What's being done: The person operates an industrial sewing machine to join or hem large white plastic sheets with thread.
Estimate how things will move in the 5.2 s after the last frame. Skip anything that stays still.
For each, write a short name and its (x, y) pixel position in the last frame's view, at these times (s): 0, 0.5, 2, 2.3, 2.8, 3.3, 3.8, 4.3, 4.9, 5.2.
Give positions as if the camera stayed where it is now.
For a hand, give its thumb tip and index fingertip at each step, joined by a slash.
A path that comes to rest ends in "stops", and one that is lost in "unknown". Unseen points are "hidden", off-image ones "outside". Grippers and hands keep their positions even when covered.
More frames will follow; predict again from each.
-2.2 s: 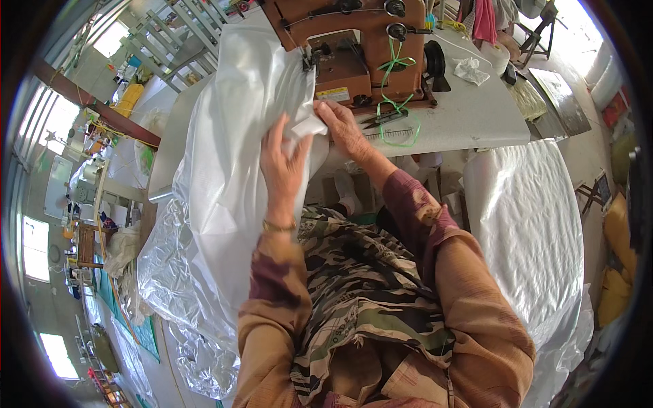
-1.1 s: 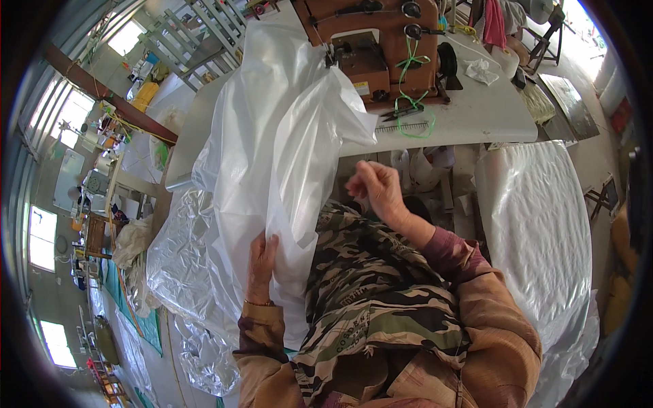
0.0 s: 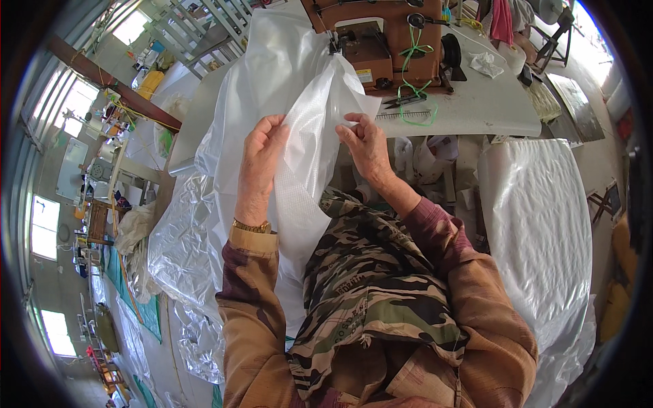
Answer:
large white plastic sheet: (284, 148) (283, 146) (283, 133) (282, 138) (279, 141) (277, 142) (273, 132) (272, 146) (274, 157) (273, 161)
left hand: (288, 125)/(291, 122) (301, 130)/(294, 133) (321, 123)/(322, 130) (322, 117)/(324, 118) (323, 119)/(322, 119) (322, 113)/(324, 110) (325, 105)/(322, 108) (327, 138)/(322, 140) (338, 145)/(333, 148) (340, 137)/(323, 120)
right hand: (338, 130)/(345, 123) (333, 122)/(332, 125) (307, 182)/(317, 172) (330, 172)/(341, 157) (341, 114)/(342, 109) (326, 128)/(324, 117) (267, 144)/(265, 132) (342, 143)/(335, 135) (341, 132)/(338, 129) (342, 130)/(333, 130)

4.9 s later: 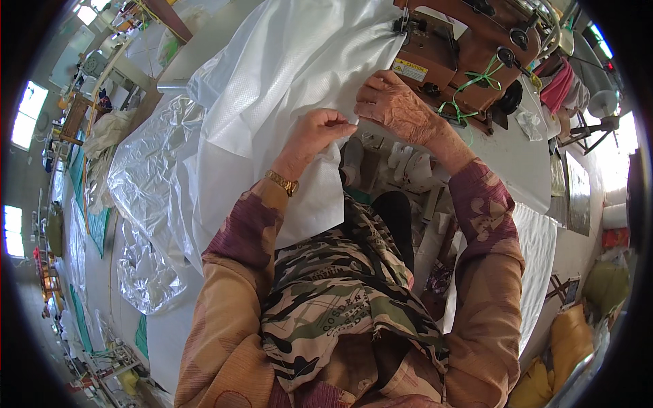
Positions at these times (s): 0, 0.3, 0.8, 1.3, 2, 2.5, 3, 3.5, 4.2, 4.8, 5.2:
large white plastic sheet: (281, 112) (277, 116) (275, 125) (285, 111) (289, 87) (281, 92) (278, 93) (280, 91) (282, 87) (303, 87) (293, 91)
left hand: (355, 129)/(348, 129) (362, 123)/(354, 97) (355, 118)/(359, 99) (374, 118)/(378, 102) (389, 72)/(387, 69) (379, 96)/(376, 95) (371, 82)/(370, 81) (373, 75)/(373, 72) (307, 29)/(295, 13) (303, 51)/(291, 46) (289, 52)/(278, 49)
right hand: (367, 118)/(364, 114) (368, 117)/(358, 111) (373, 90)/(371, 84) (387, 62)/(398, 48) (395, 63)/(394, 46) (408, 64)/(404, 44) (402, 67)/(398, 46) (400, 67)/(398, 44) (405, 53)/(408, 40) outside outside

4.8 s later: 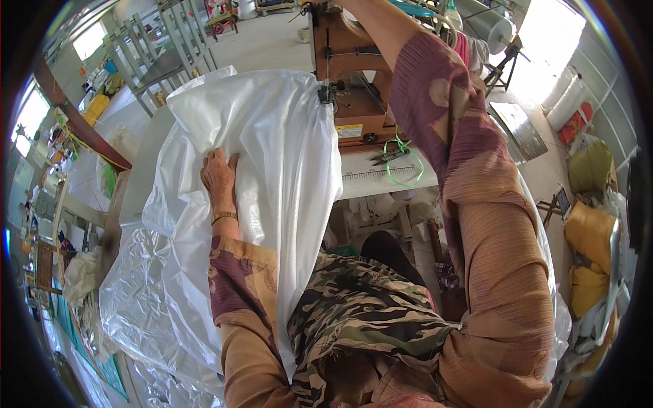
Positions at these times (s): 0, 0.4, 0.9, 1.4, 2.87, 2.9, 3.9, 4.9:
large white plastic sheet: (250, 189) (243, 196) (234, 207) (230, 223) (177, 258) (175, 261) (226, 265) (236, 262)
left hand: (235, 156)/(223, 155) (223, 162)/(213, 163) (204, 177)/(196, 176) (181, 217)/(170, 211) unknown
right hand: (298, 0)/outside outside (290, 30)/(292, 18) (322, 231)/(328, 211) (254, 235)/(234, 238) (257, 237)/(238, 241) (321, 253)/(320, 261) (323, 109)/(320, 106)

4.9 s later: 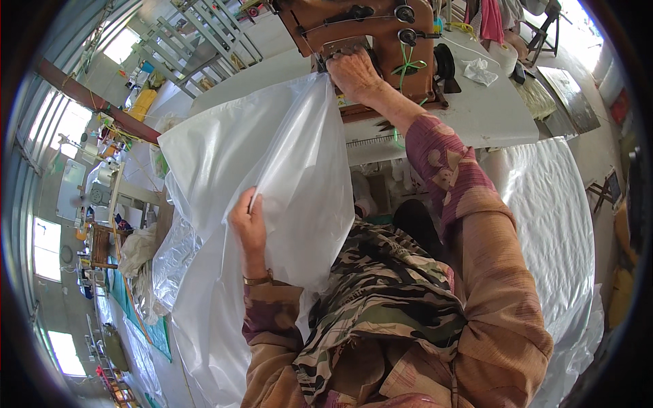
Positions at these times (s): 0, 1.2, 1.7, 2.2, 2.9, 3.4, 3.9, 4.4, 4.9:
large white plastic sheet: (255, 219) (264, 221) (257, 214) (262, 225) (270, 226) (272, 219) (271, 217) (268, 224) (264, 227)
left hand: (257, 196)/(254, 189) (235, 212)/(237, 205) (227, 206)/(220, 190) (284, 191)/(276, 192) (317, 203)/(310, 205) (315, 197)/(309, 203) (263, 186)/(261, 187) (332, 203)/(328, 202) (333, 205)/(323, 206)
right hand: (340, 74)/(338, 71) (372, 163)/(377, 160) (288, 191)/(286, 202) (324, 212)/(327, 207) (322, 228)/(337, 226) (315, 247)/(316, 239) (357, 189)/(367, 188) (336, 239)/(350, 235) (334, 251)/(336, 239)

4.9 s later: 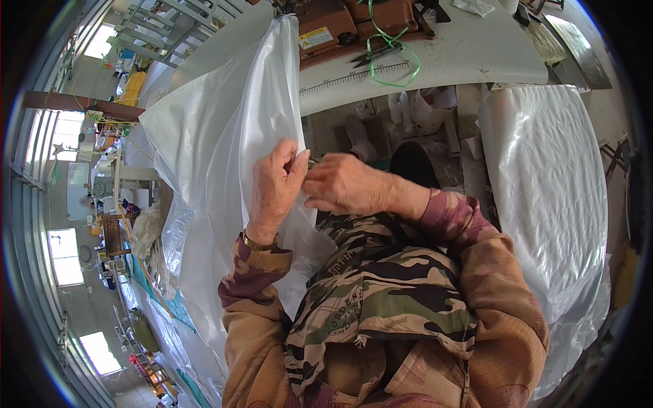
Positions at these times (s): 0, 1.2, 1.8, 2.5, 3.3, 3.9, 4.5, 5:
large white plastic sheet: (235, 189) (222, 175) (223, 177) (232, 184) (235, 193) (234, 194) (239, 196) (233, 192)
left hand: (307, 155)/(296, 158) (287, 40)/(287, 24) (287, 40)/(289, 23) (292, 42)/(293, 26) (299, 41)/(283, 33) (304, 46)/(309, 48) (307, 63)/(300, 54) (299, 55)/(294, 42)
right hand: (313, 206)/(314, 192) (311, 60)/(309, 34) (308, 49)/(304, 18) (314, 40)/(296, 14) (320, 32)/(303, 18) (318, 29)/(294, 13) (322, 33)/(299, 16) (313, 39)/(286, 10)

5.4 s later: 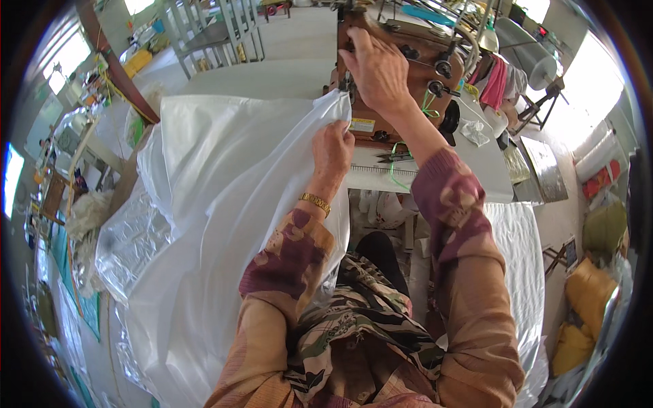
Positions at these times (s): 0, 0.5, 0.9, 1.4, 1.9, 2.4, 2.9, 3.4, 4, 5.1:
large white plastic sheet: (225, 214) (241, 198) (241, 191) (245, 189) (235, 208) (236, 229) (236, 244) (239, 232) (234, 237) (245, 238)
left hand: (346, 133)/(345, 124) (346, 137)/(345, 131) (338, 136)/(338, 130) (341, 124)/(339, 118) (351, 167)/(333, 147) (290, 262)/(278, 250) (302, 240)/(292, 230) (295, 225)/(280, 214) (268, 227)/(265, 225) (304, 252)/(300, 250)
right hand: (344, 53)/(354, 36) (352, 73)/(358, 71) (346, 141)/(350, 106) (342, 134)/(347, 106) (348, 153)/(357, 134) (331, 249)/(326, 251) (358, 245)/(355, 237) (307, 248)/(309, 253) (314, 265)/(317, 269) (307, 298)/(307, 289)

